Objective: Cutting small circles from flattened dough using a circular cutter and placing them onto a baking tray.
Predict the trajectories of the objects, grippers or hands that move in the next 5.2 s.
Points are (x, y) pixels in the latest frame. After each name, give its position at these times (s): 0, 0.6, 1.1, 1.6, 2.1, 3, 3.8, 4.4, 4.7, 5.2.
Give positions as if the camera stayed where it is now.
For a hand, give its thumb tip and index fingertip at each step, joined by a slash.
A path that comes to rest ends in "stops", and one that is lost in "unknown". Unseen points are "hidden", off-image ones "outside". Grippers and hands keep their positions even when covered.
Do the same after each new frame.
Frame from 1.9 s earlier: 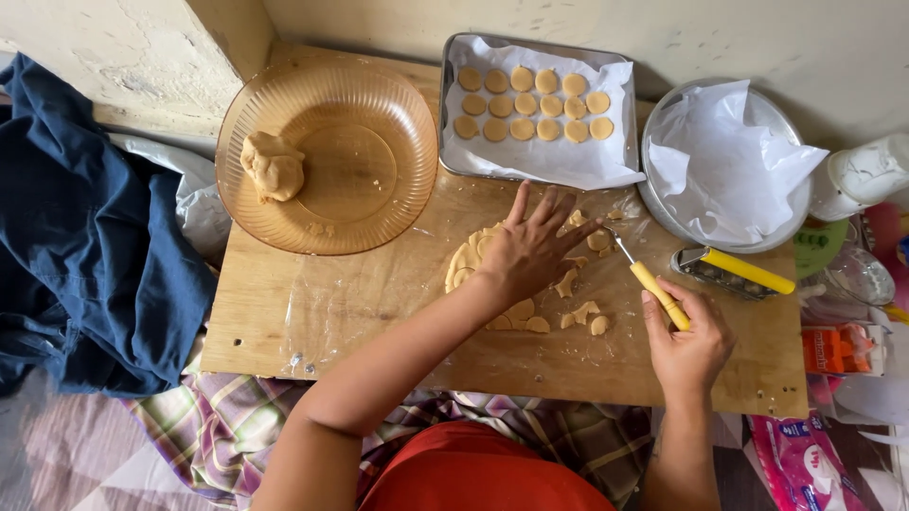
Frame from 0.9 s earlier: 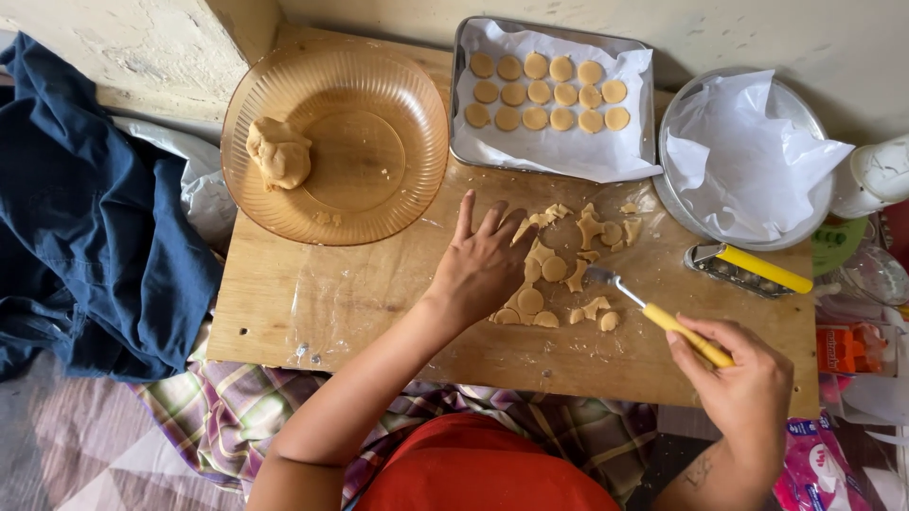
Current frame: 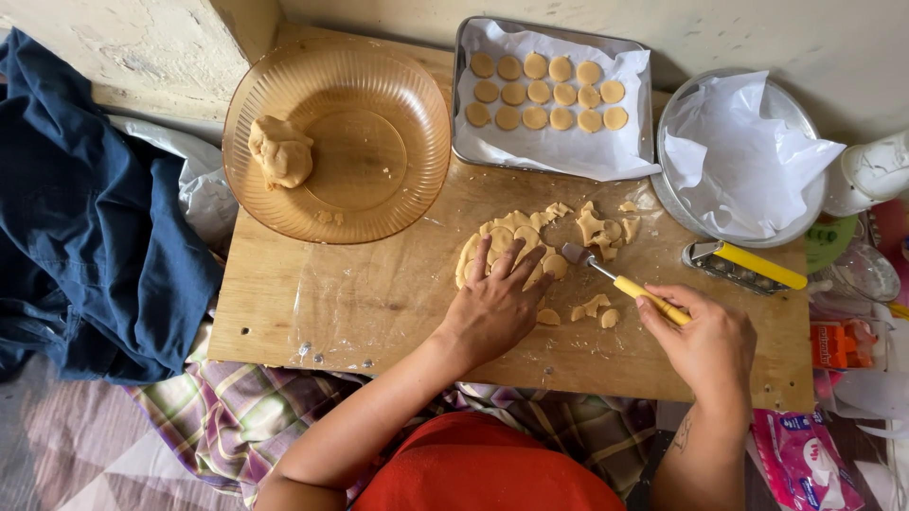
small yellow-handled spatula: (629, 287) (624, 289) (655, 267) (576, 137) (601, 112) (670, 137) (658, 151) (677, 137) (701, 182) (621, 279)
round dough cutout: (554, 264) (556, 270) (582, 241) (513, 117) (537, 93) (611, 136) (610, 150) stops
left hand: (535, 307)/(553, 272) (533, 302)/(545, 262) (525, 293)/(536, 255) (476, 189)/(481, 138) (475, 177)/(478, 146) (579, 157)/(591, 142) (587, 149)/(606, 142) (595, 158)/(587, 152) (578, 165)/(586, 132) (503, 287)/(523, 249)
right hand: (641, 303)/(651, 292) (644, 303)/(642, 287) (680, 288)/(674, 267) (589, 149)/(594, 139) (620, 120)/(620, 113) (689, 143)/(693, 135) (668, 156)/(677, 152) (692, 150)/(701, 152) (725, 195)/(732, 184) (637, 297)/(643, 284)

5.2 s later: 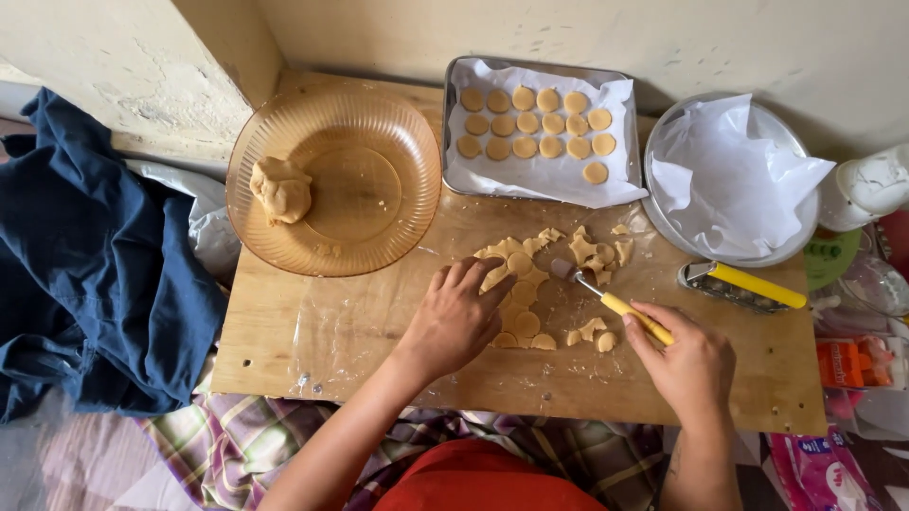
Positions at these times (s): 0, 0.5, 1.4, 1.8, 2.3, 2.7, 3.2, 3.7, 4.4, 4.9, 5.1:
small yellow-handled spatula: (614, 302) (592, 308) (609, 271) (602, 296) (590, 279) (599, 290) (591, 280) (595, 291) (607, 279) (665, 196) (631, 184)
round dough cutout: (520, 264) (520, 264) (520, 264) (520, 264) (520, 264) (520, 264) (520, 264) (520, 264) (541, 265) (599, 175) (581, 170)
small jagged dough scrap: (544, 275) (539, 275) (557, 217) stops
left hand: (495, 313)/(513, 276) (545, 328)/(530, 284) (514, 295)/(500, 250) (510, 304)/(496, 259) (508, 296)/(501, 252) (511, 277)/(509, 248) (501, 280)/(507, 249) (501, 292)/(507, 259) (493, 296)/(499, 260) (558, 201)/(566, 169) (564, 185)/(573, 154)
right hand: (630, 320)/(636, 306) (611, 328)/(614, 320) (623, 296)/(629, 287) (616, 316)/(625, 304) (604, 299)/(610, 286) (616, 312)/(623, 299) (604, 300)/(610, 287) (609, 307)/(617, 297) (628, 288)/(627, 273) (682, 203)/(693, 196) (644, 194)/(655, 186)

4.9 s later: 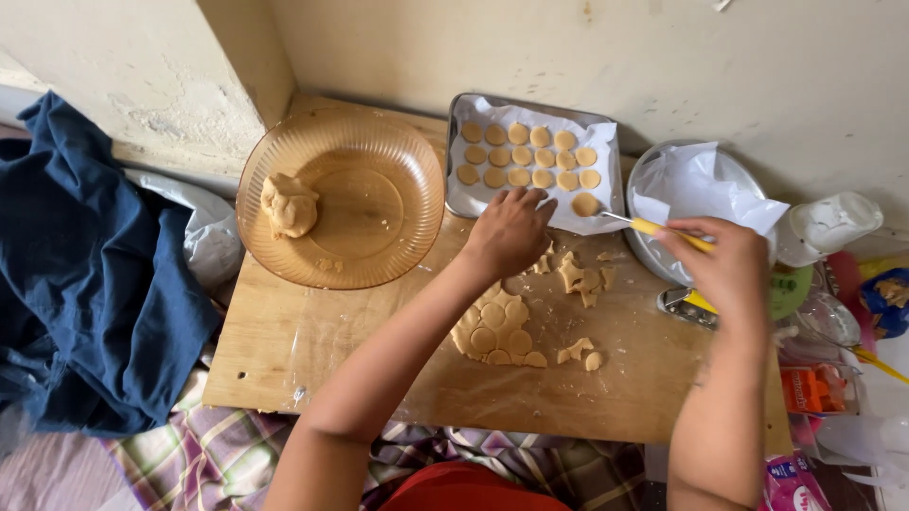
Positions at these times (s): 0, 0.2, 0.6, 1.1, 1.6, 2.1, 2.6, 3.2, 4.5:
small yellow-handled spatula: (643, 226) (613, 214) (612, 211) (609, 213) (608, 213) (603, 216) (612, 209) (628, 197) (612, 377)
round dough cutout: (585, 204) (568, 200) (564, 199) stops
left hand: (547, 227)/(554, 199) (551, 214)/(559, 187) (544, 210)/(561, 189) (540, 206)/(559, 181) (538, 207)/(560, 189) (540, 206)/(565, 191) (540, 209)/(563, 198) (546, 203)/(576, 164) (494, 380)/(501, 356)
right hand: (659, 233)/(668, 227) (624, 224)/(634, 218) (622, 223)/(628, 211) (617, 226)/(624, 214) (614, 226)/(625, 214) (605, 226)/(620, 220) (615, 219)/(631, 212) (632, 210)/(647, 205) (630, 391)/(638, 375)

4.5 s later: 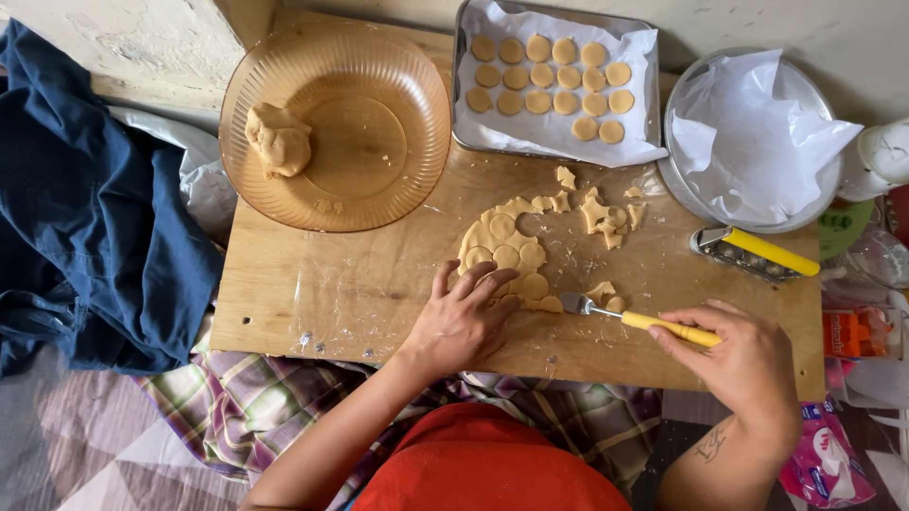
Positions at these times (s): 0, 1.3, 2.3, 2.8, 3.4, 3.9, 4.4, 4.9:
small yellow-handled spatula: (636, 321) (648, 335) (594, 331) (589, 327) (605, 327) (664, 270) (637, 309) (612, 313)
half-moon dough scrap: (550, 304) (550, 304) (538, 322) stops
left hand: (509, 324)/(516, 299) (504, 324)/(522, 299) (501, 329)/(520, 302) (489, 328)/(508, 297) (501, 326)/(529, 292) (544, 283)/(573, 246) (514, 327)/(524, 293) (504, 312)/(517, 278)
right hand: (656, 335)/(666, 318) (671, 357)/(676, 335) (611, 345)/(615, 328) (605, 342)/(610, 325) (623, 346)/(633, 328) (669, 291)/(687, 285) (652, 330)/(665, 316) (627, 328)/(635, 315)

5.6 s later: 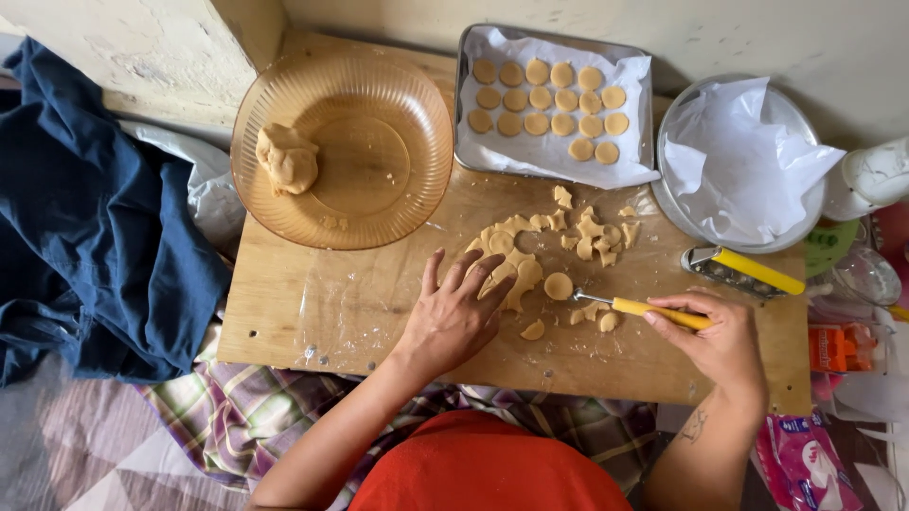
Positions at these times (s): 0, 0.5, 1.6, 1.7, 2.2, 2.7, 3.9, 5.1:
small yellow-handled spatula: (628, 305) (638, 155) (616, 147) (618, 147) (650, 134) (757, 114) (626, 274) (623, 279)
round dough cutout: (558, 287) (574, 146) (562, 152) stops
round dough cutout: (530, 271) (530, 271) (530, 271) (530, 271) (530, 271) (530, 271) (530, 271) (550, 274)
left hand: (492, 313)/(509, 283) (528, 168)/(533, 156) (542, 152)/(560, 152) (542, 151)/(563, 150) (540, 151)/(560, 151) (555, 141)/(577, 117) (501, 299)/(517, 277) (499, 298)/(519, 268)
right hand: (646, 323)/(650, 306) (657, 165)/(663, 146) (625, 152)/(635, 143) (632, 147)/(638, 142) (666, 135)/(676, 127) (780, 130)/(810, 105) (678, 276)/(676, 270) (678, 274)/(674, 269)

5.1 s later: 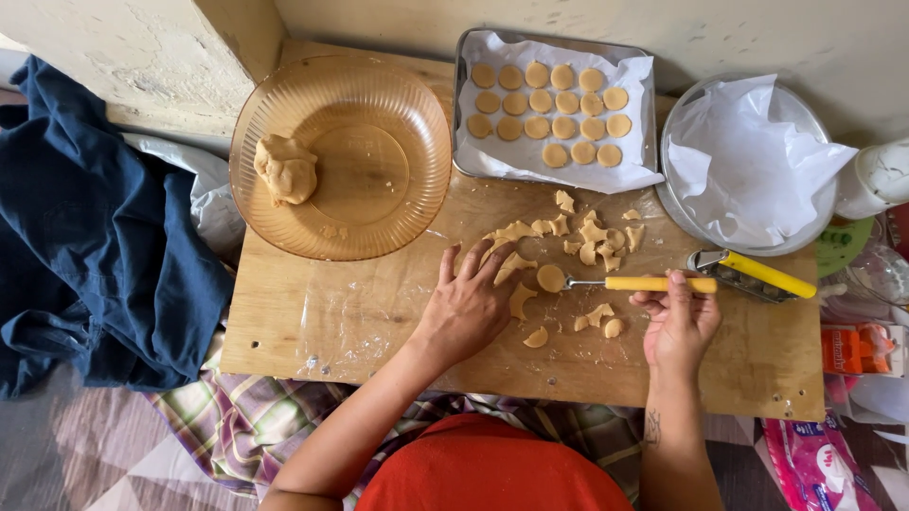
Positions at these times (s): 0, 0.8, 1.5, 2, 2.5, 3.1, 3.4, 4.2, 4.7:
small yellow-handled spatula: (625, 282) (598, 109) (580, 113) (581, 112) (589, 110) (590, 109) (626, 94) (613, 226) (593, 236)
round dough cutout: (551, 278) (540, 141) (532, 153) hidden hidden hidden (527, 149) stops
left hand: (498, 305)/(518, 274) (524, 174)/(502, 180) (520, 160)/(531, 145) (522, 153)/(528, 152) (522, 153)/(532, 152) (520, 156)/(529, 153) (511, 147)/(515, 138) (481, 271)/(496, 233) (478, 272)/(485, 236)
right hand: (681, 277)/(677, 273) (633, 76)/(635, 76) (606, 84)/(608, 83) (609, 81)/(612, 85) (613, 77)/(619, 80) (611, 81)/(617, 82) (653, 69)/(662, 71) (659, 206)/(664, 204) (643, 224)/(648, 224)

